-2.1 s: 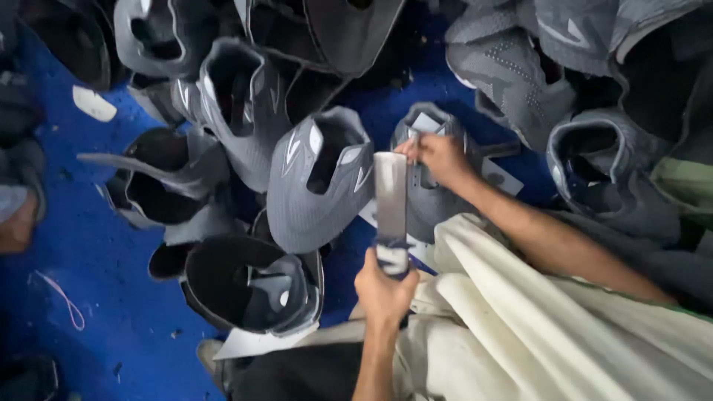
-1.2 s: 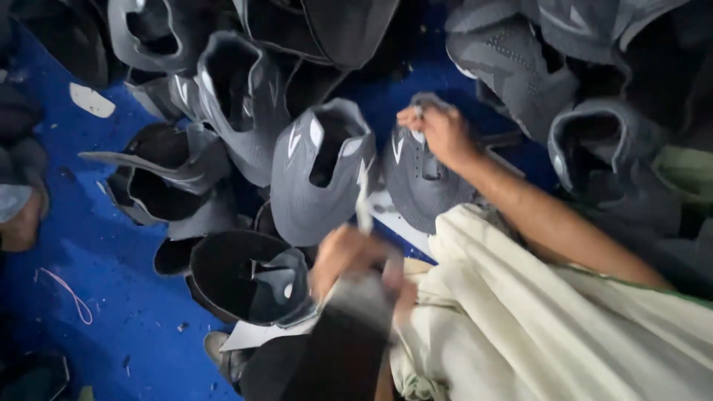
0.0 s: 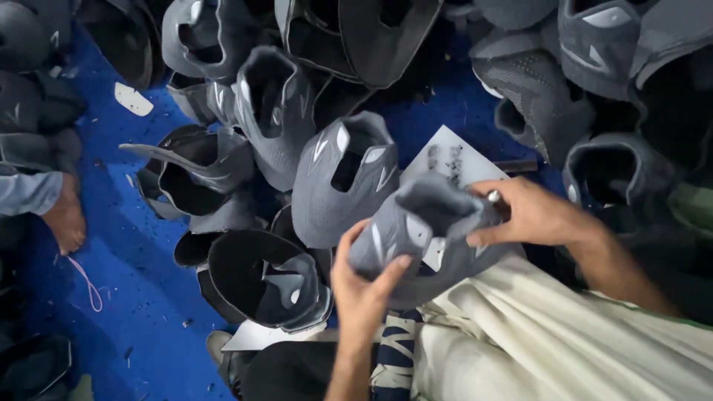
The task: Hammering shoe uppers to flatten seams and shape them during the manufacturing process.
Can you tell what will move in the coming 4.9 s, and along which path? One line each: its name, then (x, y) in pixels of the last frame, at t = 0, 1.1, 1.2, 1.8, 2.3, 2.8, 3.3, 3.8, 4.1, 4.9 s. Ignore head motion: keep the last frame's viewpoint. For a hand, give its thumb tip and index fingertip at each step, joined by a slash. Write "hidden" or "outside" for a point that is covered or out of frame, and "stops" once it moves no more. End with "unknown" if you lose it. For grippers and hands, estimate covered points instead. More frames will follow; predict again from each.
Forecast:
flat metal bar with cloth-wrapped handle: (396, 345) (396, 345) (396, 345) (406, 310) (409, 297) (369, 274) (412, 240) (389, 330) (411, 231) (416, 261)
small metal hole punch: (492, 198) (483, 115) (481, 108) (479, 182) (455, 164) (444, 173) (465, 141) (447, 173) (468, 133) (453, 162)
gray shoe upper with white marks: (423, 239) (134, 111) stops
gray shoe upper with white marks: (343, 178) (443, 132) (444, 120) (446, 185) (458, 175) stops
left hand: (409, 260)/(377, 222) (398, 187)/(420, 130) (402, 168)/(428, 121) (434, 261)/(441, 224) (428, 319)/(405, 271) (402, 343)/(354, 291) (432, 286)/(410, 272) (438, 290)/(406, 276) (437, 279)/(414, 264) (439, 264)/(420, 257)
right hand: (474, 239)/(470, 210) (470, 131)/(457, 86) (481, 115)/(463, 76) (481, 188)/(472, 177) (448, 170)/(446, 169) (443, 179)/(430, 169) (460, 138)/(457, 157) (447, 178)/(438, 176) (457, 140)/(452, 144) (451, 162)/(441, 157)

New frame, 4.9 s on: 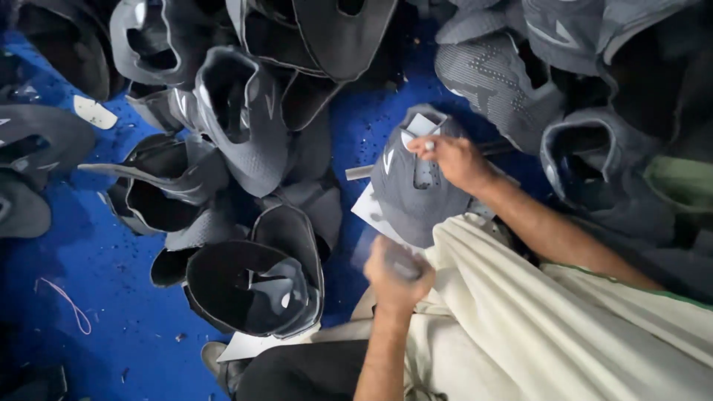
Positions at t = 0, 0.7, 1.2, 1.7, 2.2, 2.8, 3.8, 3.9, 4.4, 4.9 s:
flat metal bar with cloth-wrapped handle: (392, 258) (381, 240) (330, 270) (388, 227) (394, 220) (385, 218) (342, 325) (396, 177) (379, 309) (379, 309)
small metal hole punch: (429, 148) (422, 126) (410, 148) (409, 161) (408, 156) (408, 149) (410, 117) (421, 119) (468, 128) (452, 153)
gray shoe upper with white marks: (420, 178) (420, 178) (420, 178) (420, 178) (420, 178) (420, 178) (420, 178) (420, 178) (421, 173) (115, 152)
left hand: (420, 255)/(400, 250) (419, 228)/(392, 225) (396, 300)/(365, 299) (410, 271)/(388, 262) (408, 266)/(382, 254) (406, 259)/(385, 251) (391, 254)/(366, 241) (408, 232)/(383, 218) (390, 203)/(356, 187) (193, 210)/(155, 189)
right hand: (426, 148)/(416, 143) (422, 126)/(411, 123) (402, 146)/(395, 153) (401, 163)/(396, 161) (408, 174)/(393, 166) (401, 144)/(395, 144) (407, 117)/(407, 122) (404, 131)/(397, 120) (452, 136)/(465, 115) (441, 157)/(429, 160)

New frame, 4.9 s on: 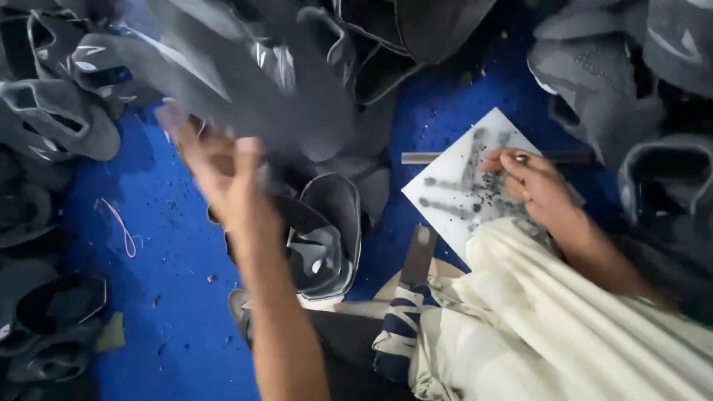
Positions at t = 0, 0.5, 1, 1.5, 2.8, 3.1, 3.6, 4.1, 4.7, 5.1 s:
flat metal bar with cloth-wrapped handle: (405, 301) (405, 301) (405, 301) (405, 301) (405, 301) (405, 301) (409, 293) (412, 286) (461, 220) (414, 321)
small metal hole punch: (520, 160) (490, 195) (523, 190) hidden hidden hidden (534, 156) (493, 156) (511, 154) (504, 139)
gray dotted shoe upper with light blue lining: (323, 236) (330, 206) (465, 185) (449, 191) (516, 95) (502, 167) (508, 161) stops
gray shoe upper with white marks: (277, 240) (270, 244) (392, 196) (422, 259) (322, 179) stops
left hand: (266, 157)/(238, 130) (348, 233)/(333, 209) (400, 204)/(352, 157) (404, 235)/(376, 197) (445, 134)/(472, 101) (446, 219)/(467, 186) (455, 283)/(457, 240) (424, 340)/(395, 297) (465, 271)/(448, 254) (464, 303)/(412, 284)
right hand: (508, 162)/(493, 163) (478, 198)/(456, 192) (494, 203)/(483, 187) (471, 214)/(463, 198) (551, 101)/(529, 69) (547, 201)/(523, 162) (525, 165)/(518, 151) (486, 159)/(485, 161) (498, 159)/(492, 152) (495, 148)/(490, 149)

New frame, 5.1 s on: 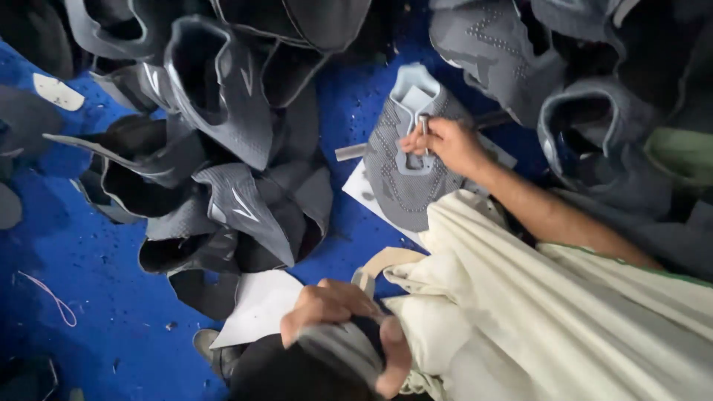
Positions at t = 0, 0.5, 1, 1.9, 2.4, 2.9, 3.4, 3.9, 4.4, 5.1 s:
flat metal bar with cloth-wrapped handle: (340, 356) (358, 234) (392, 209) (347, 240) (372, 218) (325, 386) (320, 251) (354, 224) (370, 223) (366, 224)
small metal hole punch: (424, 131) (423, 123) (430, 136) (429, 102) (436, 96) (400, 147) (400, 135) (404, 120) (405, 129) (421, 88)
left hand: (396, 317)/(343, 311) (400, 270)/(371, 267) (418, 253)/(393, 237) (398, 271)/(365, 268) (406, 254)/(384, 241) (400, 339)/(373, 342) (384, 287)/(349, 282) (394, 262)/(369, 258) (397, 252)/(376, 246) (399, 264)/(376, 254)
right hand: (419, 142)/(415, 144) (418, 120)/(412, 125) (428, 146)/(415, 136) (421, 98)/(418, 102) (427, 98)/(423, 108) (394, 149)/(390, 153) (395, 131)/(392, 138) (399, 124)/(395, 128) (400, 125)/(394, 128) (411, 96)/(403, 106)

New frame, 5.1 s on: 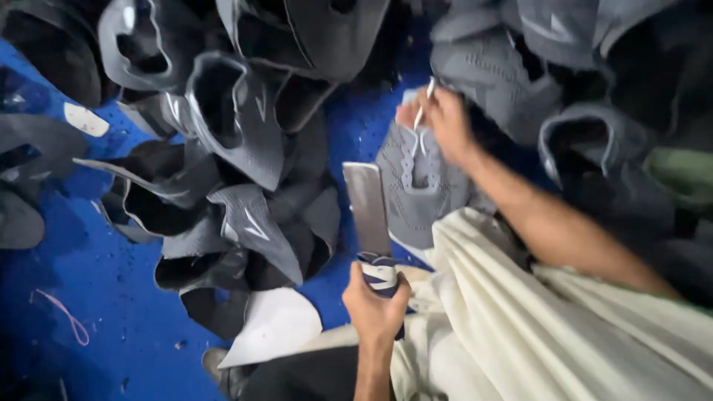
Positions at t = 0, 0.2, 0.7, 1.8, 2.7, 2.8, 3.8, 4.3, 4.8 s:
flat metal bar with cloth-wrapped handle: (371, 234) (340, 257) (381, 259) (388, 316) stops
small metal hole punch: (424, 104) (416, 113) (439, 120) (432, 183) (444, 165) (443, 110) (493, 172) (489, 159) (487, 168)
gray shoe upper with white marks: (256, 228) (256, 228) (256, 228) (260, 238) (390, 189) (392, 134) (417, 180) stops
thin metal strip: (428, 160) (428, 160) (428, 160) (428, 160) (428, 160) (428, 160) (428, 160) (416, 165) (415, 174)
left hand: (403, 274)/(380, 264) (395, 290)/(363, 291) (408, 305)/(373, 283) (279, 227)/(217, 211) (362, 191)/(358, 179) (356, 166)/(365, 126) (407, 217)/(392, 201) (389, 210)/(352, 192) (391, 210)/(365, 194)
right hand: (414, 111)/(407, 121) (410, 105)/(409, 115) (434, 115)/(429, 121) (423, 185)/(411, 191) (420, 181)/(413, 165) (414, 131)/(398, 93) (492, 169)/(485, 146) (495, 159)/(481, 137) (489, 165)/(483, 153)

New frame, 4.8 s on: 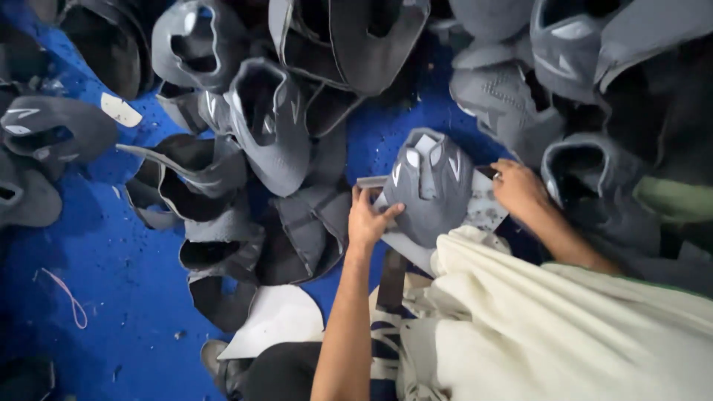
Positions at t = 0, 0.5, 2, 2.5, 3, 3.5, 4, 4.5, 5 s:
flat metal bar with cloth-wrapped handle: (388, 317) (387, 302) (364, 342) (319, 259) (375, 223) (399, 223) (420, 190) (318, 295) (383, 231)
small metal hole punch: (497, 177) (441, 165) (436, 158) (439, 148) (444, 133) (459, 114) (436, 136) (416, 155) (420, 155)
white square cutting board: (439, 214) (451, 195) stops
thin metal strip: (430, 176) (449, 160) stops
left hand: (403, 208)/(379, 191) (404, 329)/(371, 294) (406, 308)/(376, 305) (397, 285)/(382, 281) (417, 265)/(394, 257) (425, 257)/(404, 249) (432, 242)/(403, 222) (407, 316)/(364, 298) (415, 265)/(392, 258)
right hand: (499, 175)/(494, 163) (434, 166)/(433, 165) (435, 160)/(430, 166) (433, 145)/(429, 150) (441, 129)/(434, 135) (456, 109)/(452, 113) (438, 152)/(429, 145) (411, 156)/(405, 160) (414, 153)/(410, 156)

